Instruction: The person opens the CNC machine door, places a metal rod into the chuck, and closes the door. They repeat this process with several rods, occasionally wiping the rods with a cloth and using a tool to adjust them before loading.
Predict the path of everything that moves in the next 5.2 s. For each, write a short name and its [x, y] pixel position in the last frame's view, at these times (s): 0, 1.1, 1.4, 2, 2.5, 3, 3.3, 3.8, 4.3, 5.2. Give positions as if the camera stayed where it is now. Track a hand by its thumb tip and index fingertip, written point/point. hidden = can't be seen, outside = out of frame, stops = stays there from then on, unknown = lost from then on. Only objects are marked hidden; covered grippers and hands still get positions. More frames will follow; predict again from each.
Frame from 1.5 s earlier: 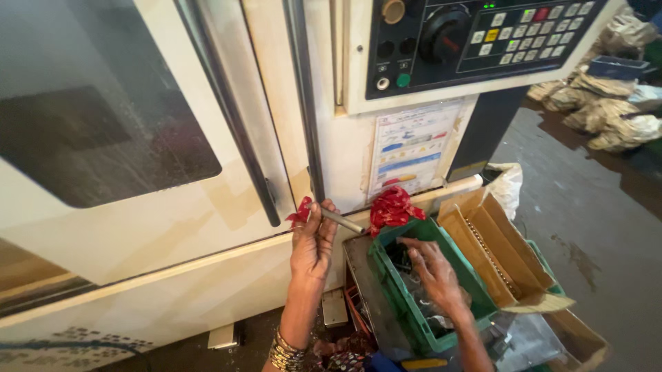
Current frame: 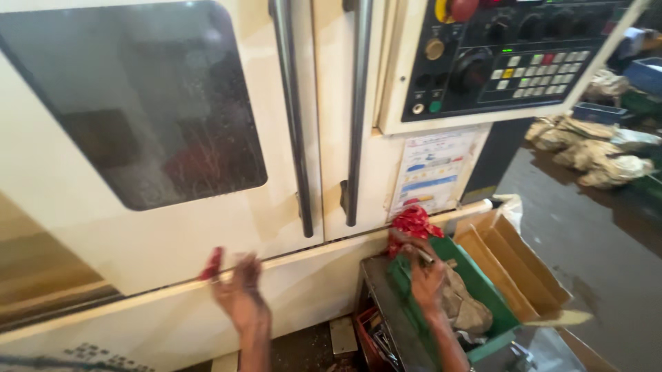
cream sliding machine door with window: [160, 129] [160, 129] [160, 129] [160, 129] [160, 129] [175, 122] [149, 122] [68, 133] outside outside
dull metal rod: [424, 256] [444, 297] [448, 298] [449, 294] [456, 296] [458, 298] [459, 300] [459, 300] [367, 229] [237, 129]
left hand: [244, 260]/[220, 252] [312, 131]/[316, 139] [316, 133]/[319, 143] [316, 132]/[316, 144] [322, 134]/[322, 144] [309, 140]/[299, 138] [296, 146]/[277, 139] [215, 156]/[189, 149] [134, 170]/[101, 169] [65, 192]/[26, 195]
right hand: [412, 249]/[406, 242] [438, 284]/[441, 299] [443, 288]/[443, 294] [448, 290]/[462, 282] [449, 286]/[455, 292] [455, 287]/[462, 289] [455, 288]/[463, 294] [456, 286]/[463, 291] [354, 257]/[358, 246] [249, 113]/[238, 117]

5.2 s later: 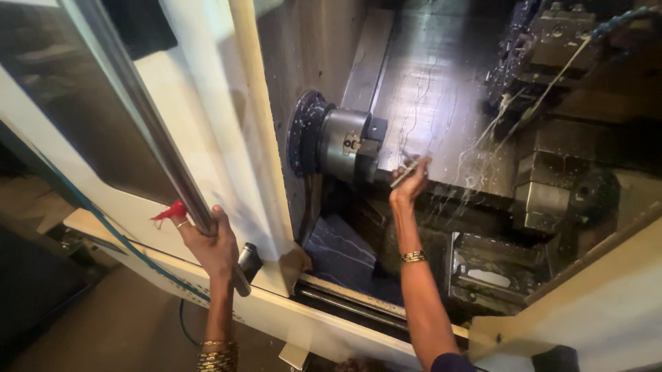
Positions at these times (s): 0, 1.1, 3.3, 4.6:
cream sliding machine door with window: [103, 124] [106, 134] [269, 229] [382, 182]
shiny machined metal rod: hidden [387, 151] outside outside
left hand: [217, 209]/[188, 199] [216, 203]/[189, 200] [261, 229]/[257, 225] [494, 302]/[466, 277]
right hand: [431, 160]/[415, 158] [392, 155]/[389, 157] outside outside

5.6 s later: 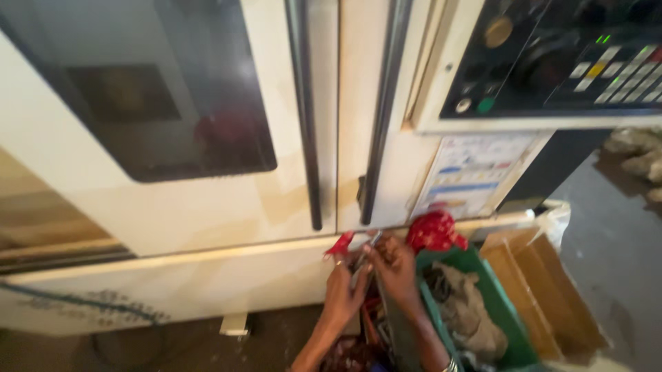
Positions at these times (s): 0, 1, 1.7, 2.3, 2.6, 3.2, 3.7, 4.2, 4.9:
shiny machined metal rod: [367, 248] [287, 307] [288, 327] [280, 320] [272, 325] [276, 325] [277, 327] [274, 330] [271, 358]
left hand: [365, 267]/[352, 250] [275, 325]/[258, 285] [268, 338]/[259, 321] [272, 334]/[258, 287] [275, 332]/[278, 317] [268, 344]/[269, 329] [268, 344]/[267, 325] [270, 340]/[259, 317] [268, 367]/[255, 321]
right hand: [368, 249]/[370, 234] [282, 305]/[295, 272] [294, 338]/[290, 320] [280, 331]/[284, 284] [276, 316]/[280, 293] [274, 325]/[288, 289] [278, 329]/[277, 296] [279, 347]/[273, 321] [283, 370]/[280, 355]

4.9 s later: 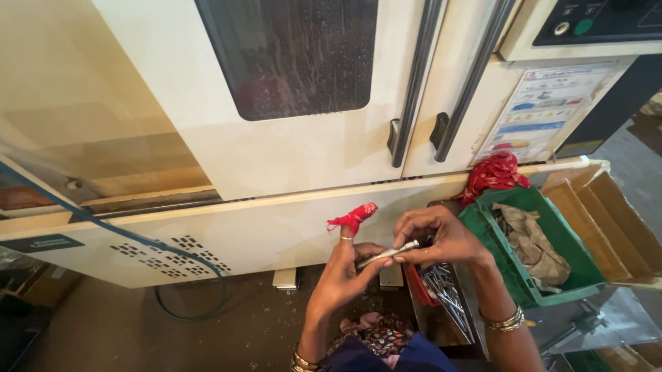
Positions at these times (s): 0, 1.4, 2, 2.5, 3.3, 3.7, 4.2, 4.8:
shiny machined metal rod: [390, 253] [376, 236] [376, 226] [377, 243] [372, 240] [374, 238] [371, 236] [368, 234]
left hand: [387, 260]/[365, 229] [370, 238]/[355, 208] [367, 230]/[336, 200] [360, 232]/[333, 196] [353, 231]/[337, 192] [356, 230]/[346, 197] stops
right hand: [404, 259]/[400, 248] [391, 222]/[382, 218] [383, 236]/[377, 217] [377, 254]/[389, 243] [372, 253]/[389, 240] [375, 249]/[388, 239] [373, 246]/[384, 235] [376, 246]/[383, 242]

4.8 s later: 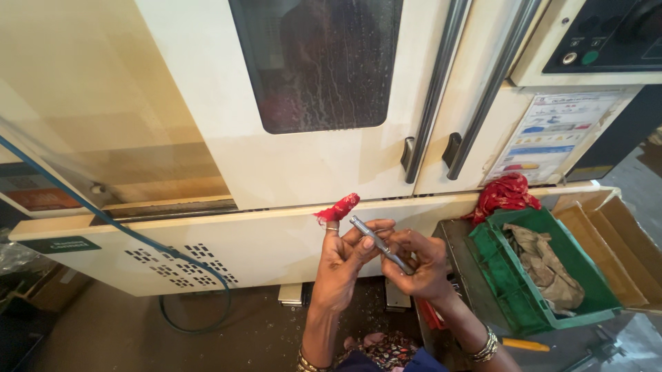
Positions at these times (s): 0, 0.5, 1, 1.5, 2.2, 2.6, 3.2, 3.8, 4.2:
shiny machined metal rod: [381, 245] [383, 243] [387, 239] [381, 231] [401, 242] [408, 242] [410, 240] [416, 232] [417, 241]
left hand: [370, 237]/[358, 204] [377, 232]/[345, 194] [385, 230]/[350, 194] [383, 233]/[358, 195] [402, 240]/[389, 206] [408, 237]/[394, 202] [407, 226]/[392, 192] [412, 247]/[383, 209] [417, 254]/[399, 226]
right hand: [387, 257]/[394, 254] [385, 256]/[398, 243] [389, 259]/[407, 261] [387, 249]/[393, 240] [400, 266]/[412, 261] [404, 267]/[415, 265] [409, 271]/[424, 282] [441, 217]/[426, 215] [448, 222]/[434, 219]

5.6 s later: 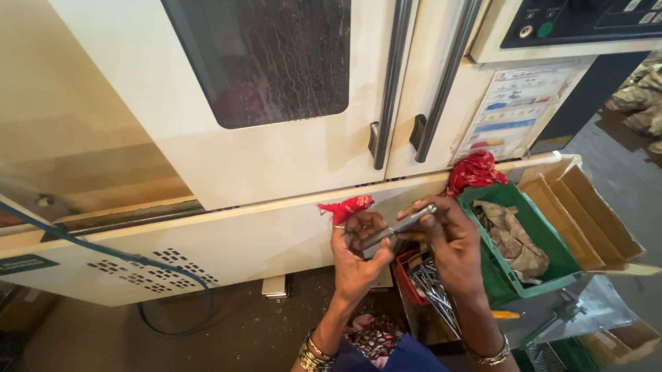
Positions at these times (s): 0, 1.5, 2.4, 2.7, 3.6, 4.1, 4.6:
shiny machined metal rod: [398, 226] [518, 244] [522, 228] [540, 215] hidden hidden hidden
left hand: [388, 241]/[373, 218] [380, 239]/[345, 207] [388, 120]/[345, 100] [372, 97]/[330, 101] [330, 116]/[323, 126] [342, 114]/[330, 125] [354, 120]/[332, 118]
right hand: [428, 215]/[419, 205] [495, 256]/[489, 239] [519, 226]/[521, 218] [535, 213]/[539, 204] [559, 239]/[556, 240] [566, 220]/[572, 219] [502, 256]/[507, 252]

